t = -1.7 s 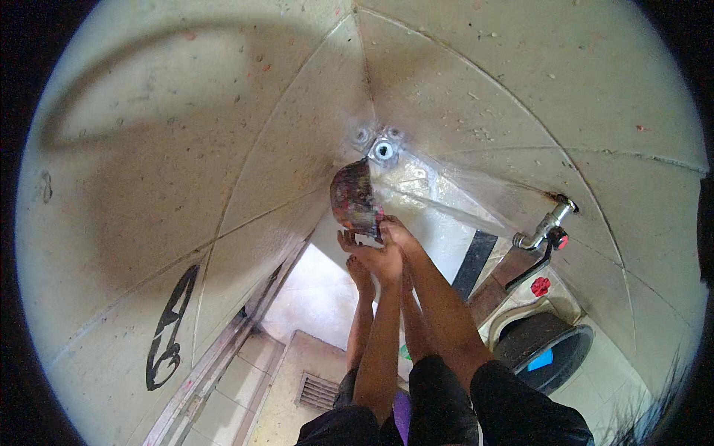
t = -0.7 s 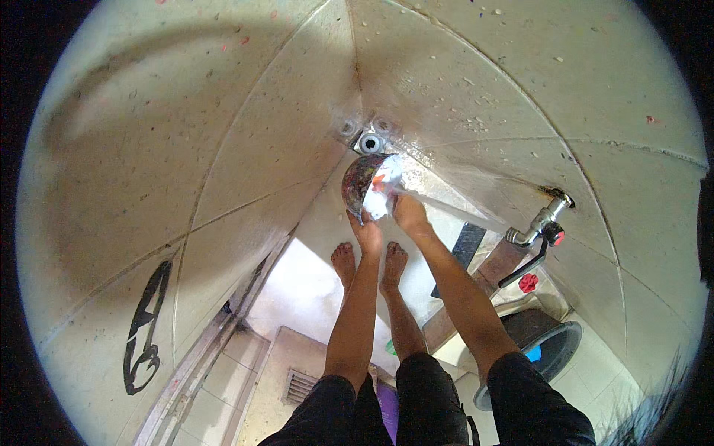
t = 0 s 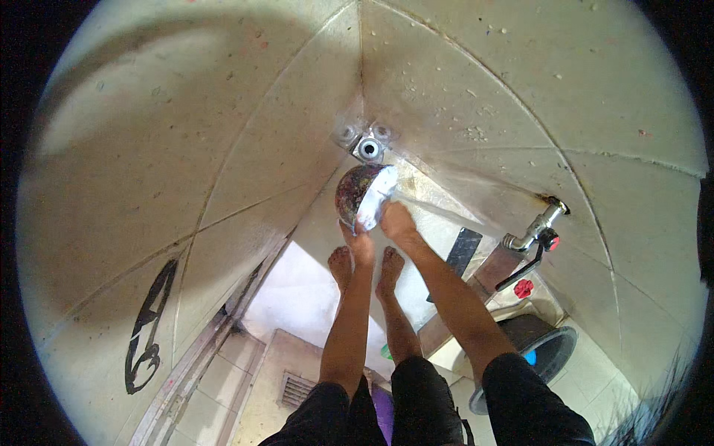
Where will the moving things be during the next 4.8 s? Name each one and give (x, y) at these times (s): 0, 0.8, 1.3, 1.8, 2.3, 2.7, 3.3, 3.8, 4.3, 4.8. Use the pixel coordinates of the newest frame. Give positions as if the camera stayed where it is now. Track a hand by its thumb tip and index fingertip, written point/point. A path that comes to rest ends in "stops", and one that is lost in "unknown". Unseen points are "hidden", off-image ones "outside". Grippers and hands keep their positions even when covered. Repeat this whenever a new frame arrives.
paint-stained orange bowl: (365, 196) (359, 192) (369, 198) (361, 205) (349, 209) (348, 221) (341, 201) (356, 202) (355, 215) (354, 204)
pink-stained metal spoon: hidden hidden hidden hidden (375, 214) (374, 208) (372, 197) (370, 215) (373, 210) (375, 205)
left hand: (363, 224)/(344, 219) (343, 221)/(352, 216) (360, 244)/(351, 237) (359, 237)/(344, 228) (349, 223)/(327, 224) (360, 248)/(320, 233) (341, 228)/(333, 222) (359, 231)/(347, 226) (358, 247)/(341, 239) (348, 231)/(330, 221)
right hand: (380, 212)/(386, 208) (374, 220)/(374, 215) (377, 217)/(380, 209) (364, 223)/(367, 223) (365, 229)/(374, 229) (344, 223)/(339, 224) (381, 204)/(383, 199) (374, 227)/(376, 226) (378, 213)/(381, 212) (377, 225)/(383, 225)

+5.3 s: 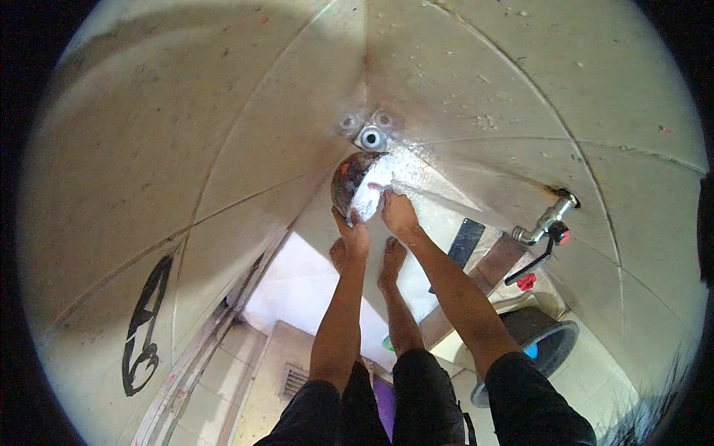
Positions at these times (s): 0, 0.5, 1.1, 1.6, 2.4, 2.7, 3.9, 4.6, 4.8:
paint-stained orange bowl: (360, 185) (369, 173) (365, 176) (379, 183) (363, 191) (358, 191) (334, 198) (363, 192) (363, 195)
pink-stained metal spoon: (380, 190) (391, 176) (372, 197) hidden hidden hidden (376, 213) (396, 188) (378, 207)
left hand: (356, 209)/(336, 205) (362, 196)/(344, 192) (358, 199)/(349, 194) (375, 217)/(355, 208) (360, 219)/(346, 214) (348, 219)/(337, 217) (350, 222)/(343, 216) (361, 221)/(351, 217) (356, 217)/(353, 216)
right hand: (380, 202)/(381, 199) (387, 192)/(385, 179) (374, 201)/(378, 201) (378, 208)/(385, 206) (375, 225)/(374, 218) (375, 222)/(374, 220) (371, 210)/(374, 209) (394, 203)/(392, 200) (384, 213)/(383, 209)

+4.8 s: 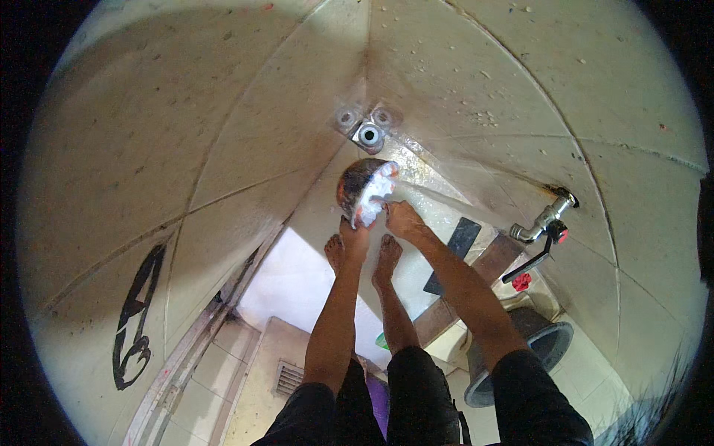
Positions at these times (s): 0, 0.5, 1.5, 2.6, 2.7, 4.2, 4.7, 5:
paint-stained orange bowl: (366, 190) (373, 192) (357, 195) (369, 181) (369, 177) (369, 165) (357, 179) (331, 175)
pink-stained metal spoon: (380, 202) hidden hidden (390, 187) (390, 184) (398, 212) (369, 226) (361, 197)
left hand: (358, 212)/(355, 210) (362, 223)/(355, 220) (350, 223)/(345, 216) (362, 200)/(358, 195) (363, 196)/(359, 192) (357, 192)/(369, 191) (352, 205)/(329, 188) (340, 203)/(324, 192)
right hand: (387, 209)/(386, 205) (390, 203)/(393, 198) (374, 196)/(379, 198) (394, 192)/(393, 185) (394, 191)/(394, 182) (388, 202)/(388, 213) (357, 191)/(354, 190) (349, 186)/(356, 193)

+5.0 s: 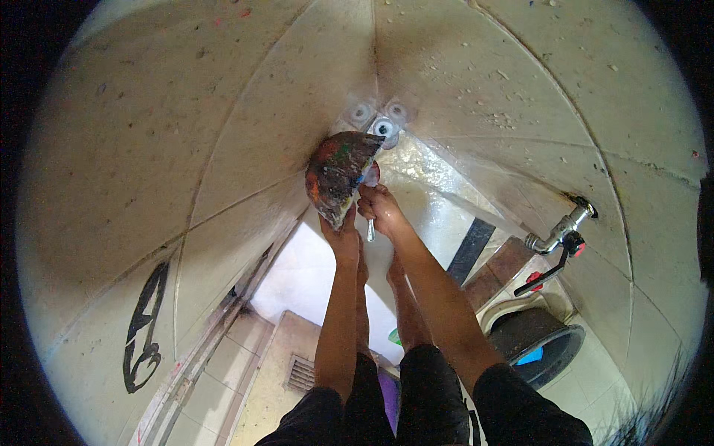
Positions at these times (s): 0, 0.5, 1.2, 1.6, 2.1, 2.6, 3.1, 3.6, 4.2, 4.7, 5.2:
paint-stained orange bowl: (340, 175) (353, 175) (387, 178) (376, 180) (372, 191) (363, 190) (367, 190) (363, 190) (381, 190) (372, 187) (367, 196)
pink-stained metal spoon: (371, 196) (396, 180) (408, 223) (392, 224) hidden hidden hidden (370, 222) hidden hidden hidden
left hand: (349, 203)/(334, 192) (359, 198)/(351, 186) (378, 201)/(367, 198) (370, 210)/(360, 212) (363, 220)/(354, 216) (358, 218)/(352, 214) (363, 217)/(361, 211) (349, 216)/(348, 214) (378, 227)/(369, 225) (364, 218)/(357, 211) (364, 228)/(361, 224)
right hand: (359, 185)/(367, 193) (397, 191)/(391, 177) (396, 203)/(397, 208) (378, 222)/(377, 227) (389, 208)/(392, 200) (396, 203)/(398, 202) (383, 225)/(381, 221) (370, 228)/(373, 230) (381, 219)/(379, 213) (383, 210)/(387, 206) (370, 229)/(371, 224)

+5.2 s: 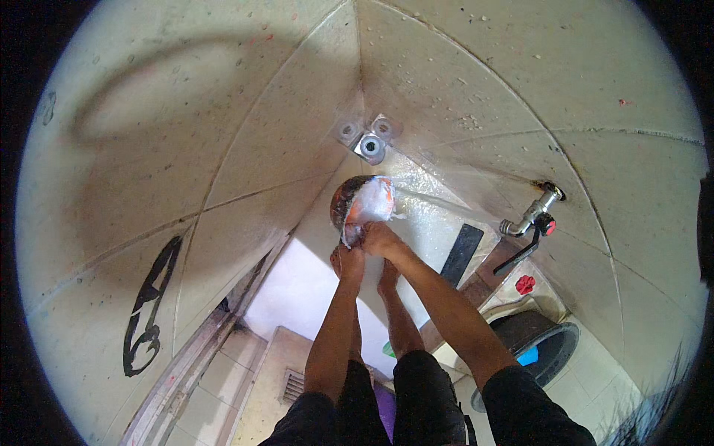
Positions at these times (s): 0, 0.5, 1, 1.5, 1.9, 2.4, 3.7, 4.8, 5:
paint-stained orange bowl: (361, 207) (352, 204) (352, 198) (359, 190) (360, 185) (371, 187) (364, 198) (356, 196) (353, 194)
pink-stained metal spoon: hidden (382, 206) (385, 221) (393, 219) (393, 189) hidden (405, 213) (462, 283) (462, 283)
left hand: (359, 239)/(355, 235) (352, 238)/(336, 221) (351, 233)/(332, 218) (367, 217)/(358, 203) (366, 213)/(356, 200) (369, 216)/(359, 201) (363, 220)/(341, 214) (349, 185)/(363, 170) (351, 182)/(351, 178)
right hand: (364, 238)/(365, 233) (383, 209)/(388, 210) (373, 189)/(368, 195) (377, 192)/(381, 203) (400, 201)/(400, 193) (389, 214)/(387, 207) (402, 213)/(404, 218) (509, 281)/(521, 285) (515, 276)/(524, 275)

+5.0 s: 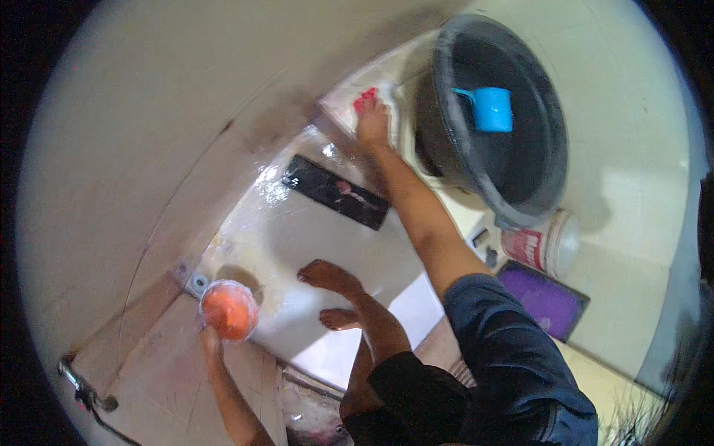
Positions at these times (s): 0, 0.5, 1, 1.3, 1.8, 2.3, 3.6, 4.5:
paint-stained orange bowl: (229, 311) (237, 319) (218, 328) (222, 312) (228, 327) (250, 327) (237, 332) (215, 341)
small red scrubbing cloth: (366, 101) (218, 308) (238, 336) (220, 310) (262, 325) (245, 305) (260, 272) (383, 98)
left hand: (213, 315)/(215, 309) (213, 330)/(219, 312) (215, 349)/(210, 336) (217, 339)/(214, 326) (226, 349)/(218, 339) (244, 351)/(244, 342) (243, 346)/(247, 334) (232, 362)/(208, 367)
right hand: (364, 113)/(366, 98) (220, 310)/(216, 306) (234, 338)/(237, 340) (219, 320)/(214, 316) (263, 328)/(255, 341) (244, 320)/(235, 324) (248, 294)/(241, 292) (370, 207)/(373, 200)

